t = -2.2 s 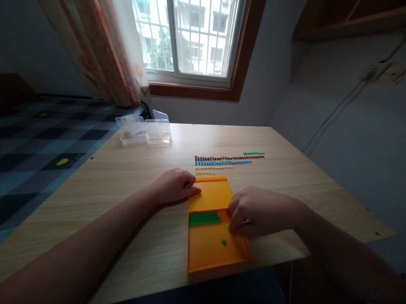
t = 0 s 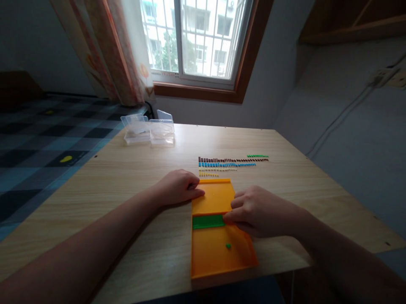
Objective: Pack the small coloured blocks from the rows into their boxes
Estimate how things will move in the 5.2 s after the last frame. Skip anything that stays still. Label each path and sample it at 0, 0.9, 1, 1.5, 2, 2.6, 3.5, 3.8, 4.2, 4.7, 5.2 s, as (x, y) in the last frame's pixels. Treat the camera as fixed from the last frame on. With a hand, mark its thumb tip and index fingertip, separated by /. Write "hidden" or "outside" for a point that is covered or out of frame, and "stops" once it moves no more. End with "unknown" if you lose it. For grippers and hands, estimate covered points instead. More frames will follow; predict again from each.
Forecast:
small green block: (228, 247) (228, 247) (228, 247) (228, 247) (228, 247) (228, 247) (228, 247) (228, 247) (228, 247) (230, 240) (231, 233)
right hand: (234, 223)/(234, 227) (231, 220)/(236, 224) (231, 219)/(235, 222) (233, 222)/(238, 227) (233, 223)/(239, 226) (232, 222)/(238, 225) (231, 222)/(240, 227) (232, 222)/(239, 227) (234, 223)/(237, 229) (237, 249)/(239, 253) (237, 248)/(244, 249)

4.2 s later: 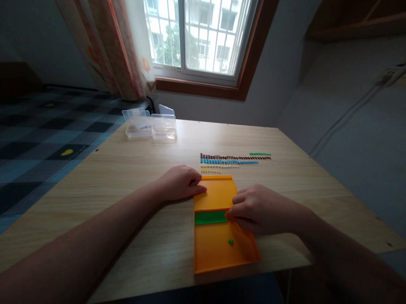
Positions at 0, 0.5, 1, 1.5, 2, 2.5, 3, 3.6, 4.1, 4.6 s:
small green block: (230, 242) (232, 236) (233, 230) (234, 224) (233, 223) (231, 217) (229, 215) stops
right hand: (236, 220)/(239, 226) (238, 245)/(240, 249) (239, 244)/(245, 246) (238, 224)/(244, 228) (239, 225)/(247, 230) (238, 219)/(241, 225) (236, 218)/(240, 223) (235, 220)/(237, 223) (235, 219)/(238, 223) (234, 216)/(236, 224)

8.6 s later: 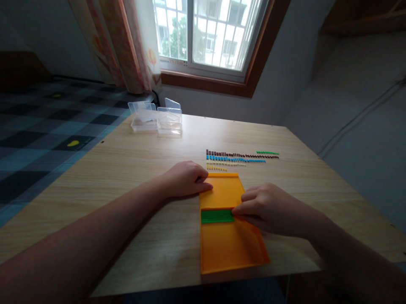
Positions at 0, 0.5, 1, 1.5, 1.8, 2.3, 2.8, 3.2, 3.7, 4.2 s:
right hand: (241, 216)/(239, 222) (239, 214)/(246, 220) (237, 214)/(245, 220) (243, 218)/(249, 223) (242, 216)/(248, 223) (239, 233)/(235, 237) (237, 230)/(232, 232) (236, 232)/(229, 234) (234, 229)/(225, 232) (249, 225)/(250, 232)

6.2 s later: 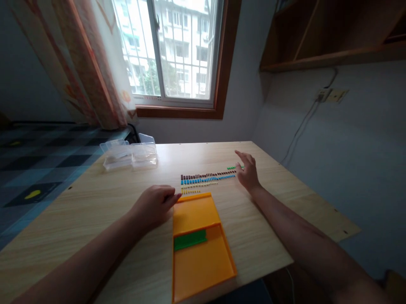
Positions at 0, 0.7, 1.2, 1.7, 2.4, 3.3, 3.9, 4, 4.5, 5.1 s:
small green block: (228, 168) (228, 168) (227, 168) (227, 167) (228, 165) (209, 234) (209, 236) (208, 235) (205, 236) (205, 235)
left hand: (181, 195)/(166, 205) (173, 188)/(159, 199) (174, 189)/(160, 199) (175, 190)/(162, 200) (177, 192)/(163, 202) (191, 215)/(175, 222) (193, 223)/(178, 228) stops
right hand: (239, 163)/(235, 152) (231, 166)/(228, 166) (229, 164)/(226, 165) (226, 167)/(226, 167) (228, 164)/(227, 164) (214, 235)/(219, 244) (218, 238)/(219, 246) (218, 237)/(219, 246) (214, 236)/(217, 245) (213, 236)/(218, 243)

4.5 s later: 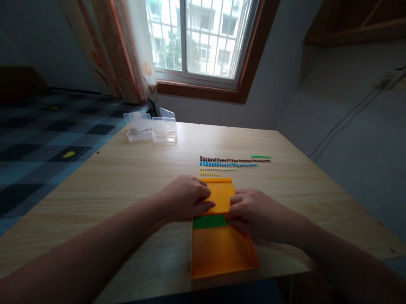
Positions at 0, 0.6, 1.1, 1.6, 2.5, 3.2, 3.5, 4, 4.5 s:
left hand: (211, 206)/(196, 207) (212, 205)/(196, 207) (212, 207)/(196, 207) (212, 207)/(196, 208) (211, 207)/(195, 207) (212, 208)/(196, 208) (211, 205)/(196, 207) (205, 183)/(189, 191) (198, 170)/(182, 179)
right hand: (231, 221)/(235, 230) (231, 220)/(235, 228) (231, 221)/(233, 228) (231, 222)/(235, 230) (229, 225)/(235, 230) (230, 224)/(235, 229) (232, 211)/(236, 218) (270, 147)/(264, 141) (254, 156)/(248, 154)

